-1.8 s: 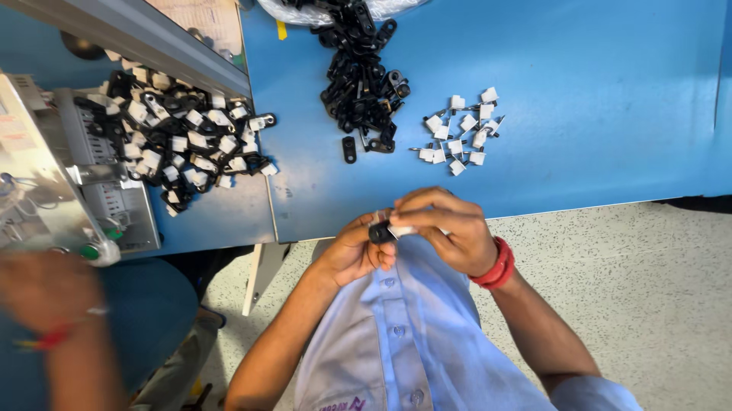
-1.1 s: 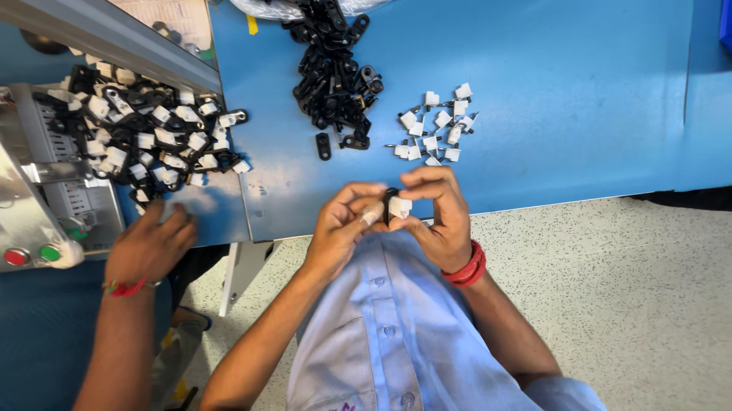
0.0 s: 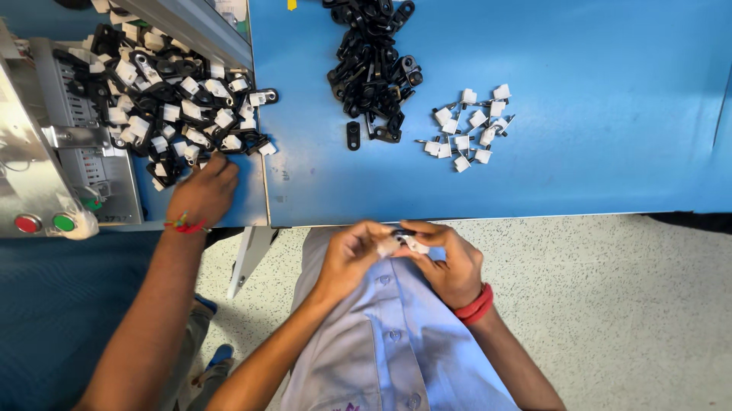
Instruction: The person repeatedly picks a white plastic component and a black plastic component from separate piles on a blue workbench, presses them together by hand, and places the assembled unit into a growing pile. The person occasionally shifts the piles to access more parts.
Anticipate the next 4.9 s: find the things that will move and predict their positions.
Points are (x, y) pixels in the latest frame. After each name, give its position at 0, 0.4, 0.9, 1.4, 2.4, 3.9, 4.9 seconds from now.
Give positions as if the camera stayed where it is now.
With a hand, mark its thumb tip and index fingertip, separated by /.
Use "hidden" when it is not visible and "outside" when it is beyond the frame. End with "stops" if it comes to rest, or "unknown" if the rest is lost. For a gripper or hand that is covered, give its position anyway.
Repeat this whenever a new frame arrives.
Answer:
black plastic clip: (403, 235) (400, 228) (405, 214) (414, 202) (118, 79) hidden hidden
white plastic component: (416, 244) (404, 238) (410, 224) (418, 226) (117, 88) hidden hidden
black plastic clip: (353, 136) (353, 136) (353, 136) (353, 136) (353, 136) (343, 239) (379, 223)
white plastic component: (431, 147) (431, 147) (431, 147) (431, 147) (431, 147) (370, 237) (401, 227)
left hand: (387, 238)/(390, 233) (396, 206)/(391, 214) (394, 192)/(393, 200) (401, 221)/(410, 190) (145, 120)/(122, 102) (372, 212)/(386, 219) (391, 222)/(393, 214)
right hand: (404, 250)/(422, 237) (405, 246)/(404, 225) (407, 235)/(408, 213) (410, 236)/(425, 207) (412, 173)/(424, 153) (401, 223)/(389, 215) (397, 236)/(422, 216)

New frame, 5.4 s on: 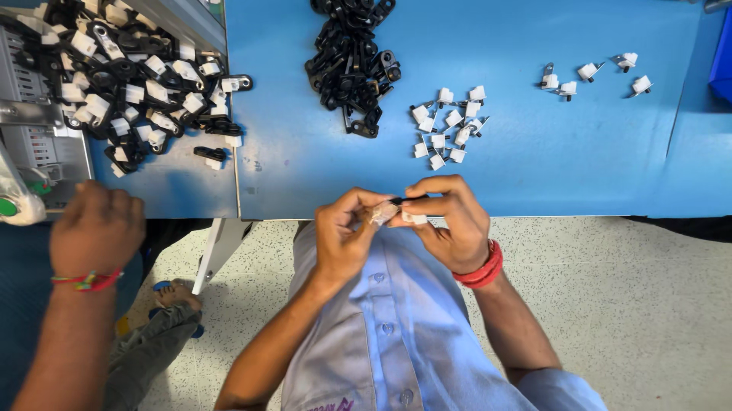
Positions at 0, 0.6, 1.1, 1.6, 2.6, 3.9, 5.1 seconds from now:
black plastic clip: (406, 201) (401, 230) (433, 218) (461, 208) hidden hidden hidden
white plastic component: (414, 217) (407, 241) (437, 229) (460, 218) hidden hidden hidden
black plastic clip: hidden hidden hidden hidden hidden (369, 146) (412, 178)
white plastic component: (420, 150) (420, 150) (420, 150) (420, 150) (420, 150) (405, 164) (416, 177)
left hand: (389, 209)/(391, 204) (382, 216)/(383, 211) (399, 216)/(409, 197) (425, 215)/(429, 199) (219, 147)/(205, 126) (373, 156)/(371, 132) (393, 189)/(392, 186)
right hand: (400, 215)/(418, 203) (391, 263)/(402, 225) (420, 261)/(439, 216) (441, 250)/(460, 204) (339, 190)/(338, 150) (404, 171)/(403, 155) (427, 180)/(427, 159)

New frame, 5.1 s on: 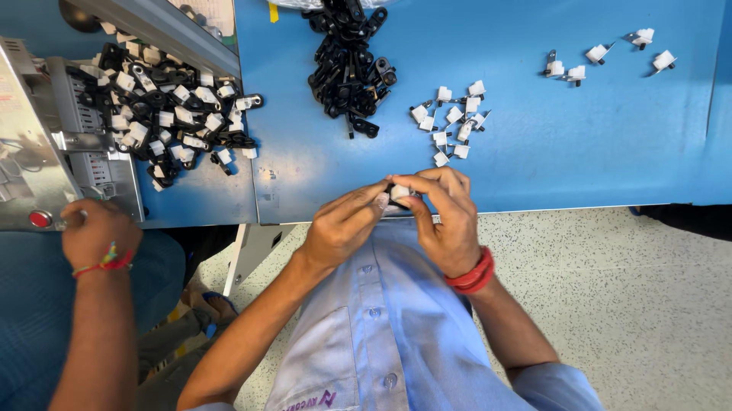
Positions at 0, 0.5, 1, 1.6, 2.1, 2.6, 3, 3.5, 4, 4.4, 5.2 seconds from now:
black plastic clip: (391, 196) (408, 185) (421, 182) (403, 188) (409, 196) (402, 213) (415, 197) (412, 189) (359, 186) hidden hidden
white plastic component: (400, 194) (412, 196) (438, 187) (415, 202) (415, 214) (406, 219) (420, 219) (417, 209) (373, 178) hidden hidden
bunch of five white plastic components: (606, 59) (606, 59) (606, 59) (606, 59) (606, 59) (606, 59) (606, 59) (606, 59) (606, 59) (612, 92) (456, 146)
left hand: (378, 208)/(376, 205) (390, 190)/(398, 185) (395, 195)/(406, 186) (394, 185)/(398, 184) (398, 190)/(405, 187) (396, 197)/(395, 196) (404, 208)/(409, 199) (401, 206)/(406, 181) (352, 200)/(354, 178) (244, 208)/(223, 196) (389, 137)/(400, 113)
right hand: (404, 198)/(398, 178) (404, 208)/(419, 184) (414, 195)/(444, 178) (402, 218)/(421, 193) (396, 237)/(418, 204) (395, 241)/(412, 210) (402, 241)/(423, 206) (396, 229)/(425, 196) (418, 192)/(425, 154) (663, 65)/(672, 50) (452, 149)/(461, 129)

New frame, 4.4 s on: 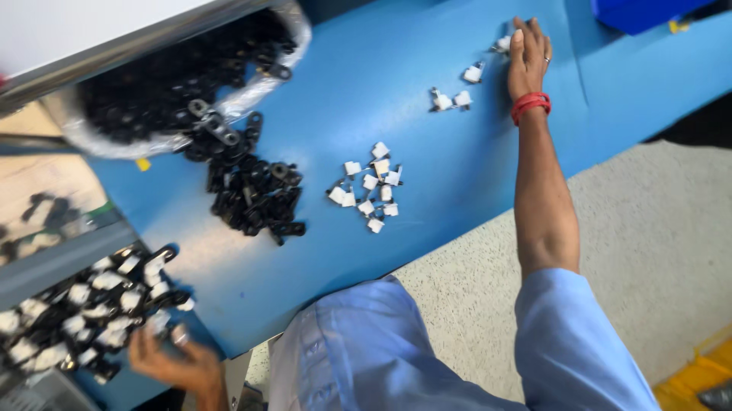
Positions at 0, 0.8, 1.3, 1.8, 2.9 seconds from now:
bunch of five white plastic components: (483, 71) (361, 227) hidden hidden hidden
black plastic clip: hidden hidden (273, 214) (323, 268) (311, 290)
white plastic component: hidden hidden (340, 195) (319, 265) (325, 287)
left hand: (179, 323)/(151, 322) (296, 193)/(294, 170) (282, 226)/(270, 206) (300, 263)/(316, 252) (318, 300)/(300, 287)
right hand: (515, 34)/(518, 15) (359, 182)/(361, 159) (338, 203)/(337, 191) (322, 266)/(307, 255) (327, 302)/(319, 275)

